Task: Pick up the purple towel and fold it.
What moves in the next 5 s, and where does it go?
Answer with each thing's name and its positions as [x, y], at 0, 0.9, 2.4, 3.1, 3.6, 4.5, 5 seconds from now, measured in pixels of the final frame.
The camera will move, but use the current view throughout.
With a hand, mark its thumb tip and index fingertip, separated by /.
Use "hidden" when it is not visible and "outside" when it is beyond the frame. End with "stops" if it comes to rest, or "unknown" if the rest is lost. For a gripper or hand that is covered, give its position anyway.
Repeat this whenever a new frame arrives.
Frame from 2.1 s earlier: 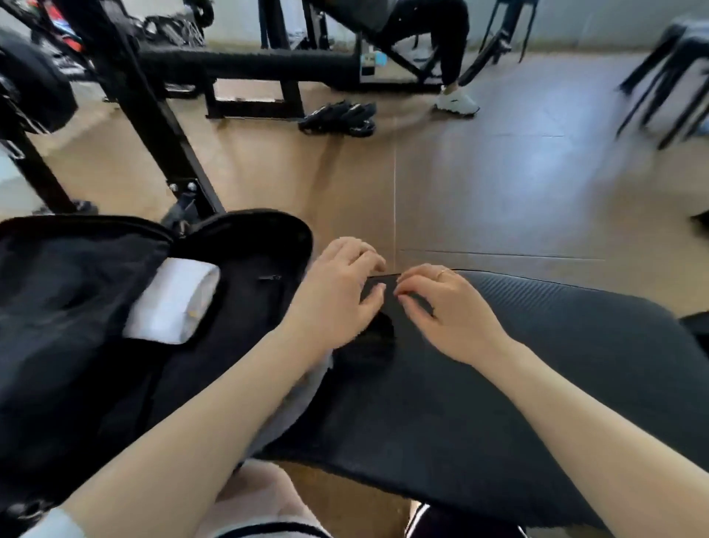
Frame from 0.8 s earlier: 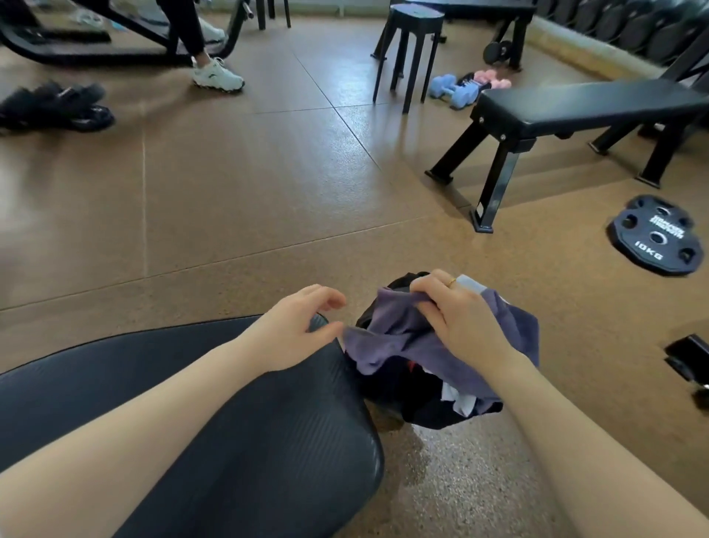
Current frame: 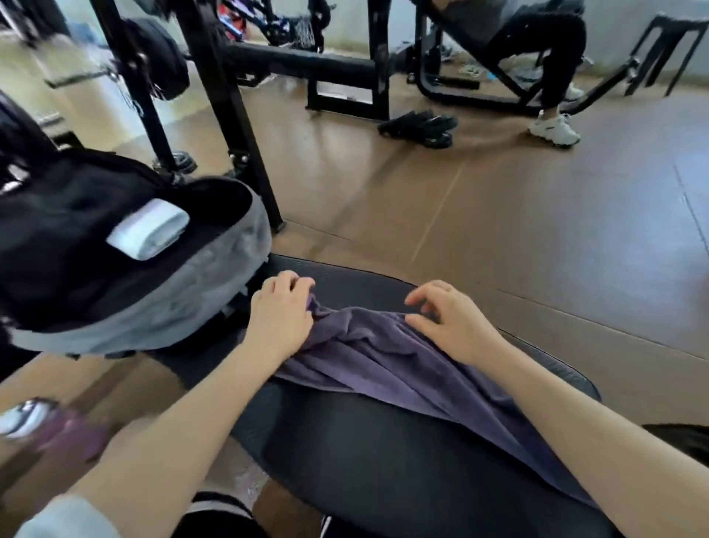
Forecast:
purple towel: [404, 366] [433, 361] [377, 348] [328, 350] [322, 340] [341, 338] [342, 348]
left hand: [307, 307]/[308, 281] [338, 341]/[325, 343] [310, 325]/[307, 299] [193, 330]/[178, 281] [404, 437]/[404, 408] [400, 381]/[403, 375] [397, 383]/[393, 385]
right hand: [407, 314]/[403, 305] [460, 305]/[456, 304] [315, 270]/[329, 259] [310, 256]/[286, 236] [454, 360]/[458, 352] [525, 318]/[524, 309] [498, 394]/[496, 394]

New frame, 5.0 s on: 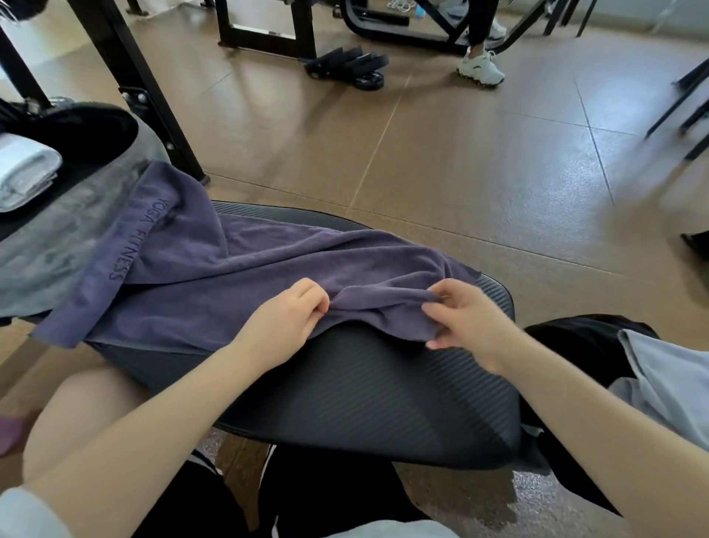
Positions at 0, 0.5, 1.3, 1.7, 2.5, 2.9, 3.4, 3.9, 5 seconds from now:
purple towel: [266, 283] [268, 288] [313, 358] [258, 338] [268, 337] [226, 314] [216, 303] [329, 346] [352, 358]
left hand: [325, 309]/[322, 313] [321, 366]/[317, 341] [178, 292]/[190, 284] [109, 305]/[82, 301] [108, 320]/[88, 328] outside [5, 228]/outside [296, 326]/[282, 322] [308, 219]/[310, 219]
right hand: [422, 306]/[420, 305] [399, 366]/[406, 358] [271, 260]/[265, 264] [157, 183]/[157, 172] [190, 179]/[192, 180] [192, 150]/[185, 140] [189, 137]/[178, 140] [393, 222]/[393, 211] [461, 255]/[461, 255]

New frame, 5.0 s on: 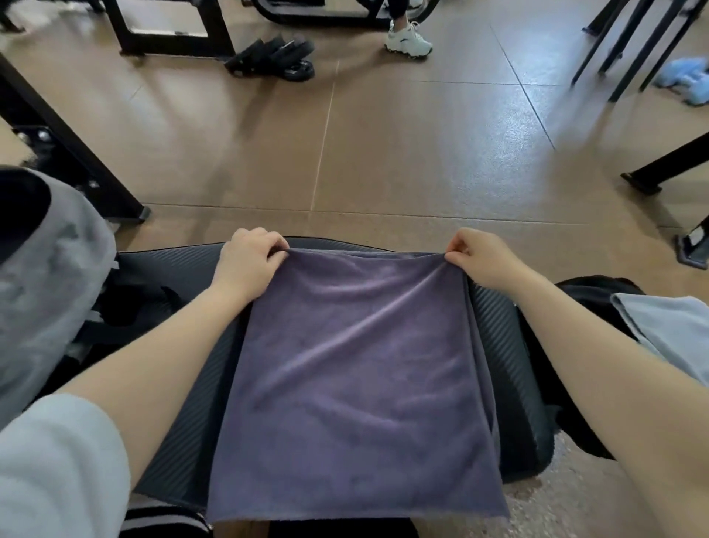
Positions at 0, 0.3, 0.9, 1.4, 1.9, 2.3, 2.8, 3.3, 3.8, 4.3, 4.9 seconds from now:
purple towel: [360, 383] [359, 350] [362, 348] [363, 350] [349, 351] [366, 341] [351, 361] [342, 372] [332, 371] [333, 377] [356, 368]
left hand: [280, 249]/[281, 247] [269, 230]/[272, 227] [268, 314]/[249, 301] [275, 382]/[274, 360] [261, 364]/[266, 385] [272, 374]/[261, 374] [260, 428]/[260, 404] [290, 424]/[290, 389] [336, 440]/[312, 344] [290, 325]/[283, 303] [305, 323]/[282, 271]
right hand: [448, 253]/[448, 253] [439, 227]/[439, 226] [437, 286]/[444, 285] [456, 385]/[470, 379] [449, 386]/[481, 398] [490, 379]/[499, 388] [468, 386]/[465, 373] [446, 436]/[484, 483] [345, 393]/[349, 341] [371, 336]/[390, 289] [391, 270]/[403, 240]

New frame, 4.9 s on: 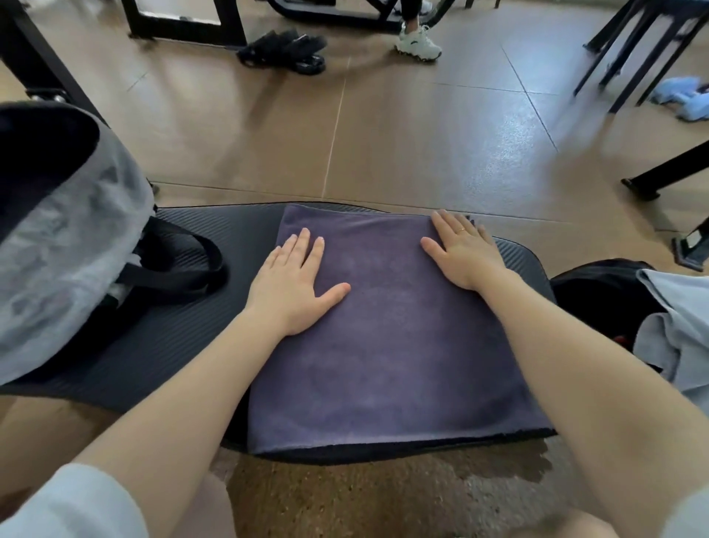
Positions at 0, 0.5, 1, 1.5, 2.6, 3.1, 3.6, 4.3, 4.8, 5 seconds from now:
purple towel: [388, 333] [386, 332] [382, 319] [375, 294] [393, 282] [386, 272] [387, 282] [360, 286] [338, 278] [337, 277]
left hand: [344, 282]/[319, 232] [365, 316]/[353, 299] [373, 441]/[363, 397] [285, 356]/[313, 324] [320, 206]/[328, 213] [368, 254]/[364, 231] [365, 288]/[351, 230] [440, 306]/[437, 247] [380, 234]/[383, 235] [356, 262]/[355, 259]
right hand: [425, 238]/[435, 212] [467, 352]/[465, 345] [514, 403]/[492, 362] [493, 326]/[492, 320] [491, 253]/[501, 260] [386, 264]/[400, 235] [438, 264]/[438, 234] [464, 283]/[490, 283] [363, 267]/[363, 254] [370, 258]/[358, 254]

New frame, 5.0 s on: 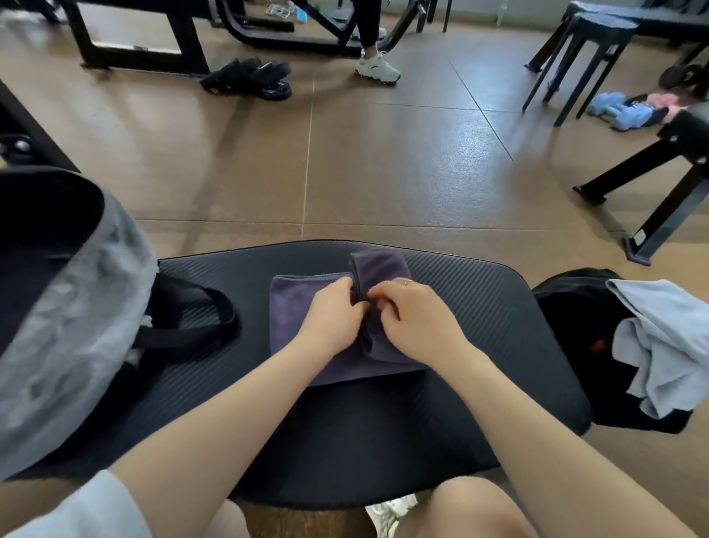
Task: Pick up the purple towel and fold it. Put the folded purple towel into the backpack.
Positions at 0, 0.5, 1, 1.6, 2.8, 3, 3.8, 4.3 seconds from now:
purple towel: [349, 316] [305, 331] [288, 337] [308, 336] [74, 377] outside outside outside
left hand: [365, 300]/[363, 296] [267, 333]/[237, 314] [245, 351]/[217, 353] [333, 381]/[335, 334] [67, 388]/[47, 331] outside outside outside
right hand: [381, 297]/[367, 293] [315, 341]/[315, 289] [315, 356]/[314, 292] [336, 371]/[325, 297] [87, 344]/[63, 317] outside outside outside

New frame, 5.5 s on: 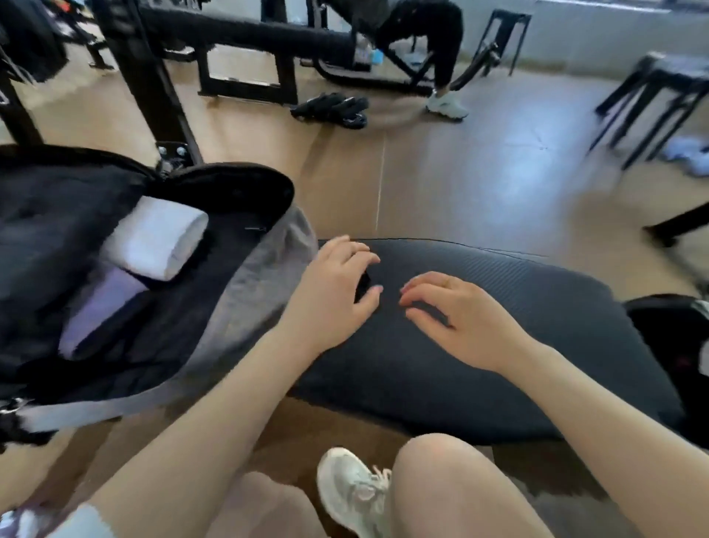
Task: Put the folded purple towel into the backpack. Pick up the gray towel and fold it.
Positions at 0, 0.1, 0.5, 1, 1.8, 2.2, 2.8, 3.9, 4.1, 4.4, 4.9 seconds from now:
gray towel: outside outside outside outside outside outside [613, 385] [457, 384] [465, 367] [455, 344] [452, 341]
left hand: [377, 287]/[373, 262] [436, 307]/[436, 280] [598, 377]/[594, 351] [678, 426]/[640, 355] outside [699, 404]/outside [587, 368]/[605, 388] [356, 384]/[304, 391] [373, 388]/[331, 410] [335, 336]/[329, 355] [316, 312]/[307, 298]
right hand: [406, 309]/[398, 306] [470, 323]/[461, 319] [662, 390]/[651, 390] outside outside outside [662, 277]/[657, 295] [367, 292]/[366, 291] [384, 268]/[385, 269] [387, 224]/[395, 227] [391, 236]/[378, 219]

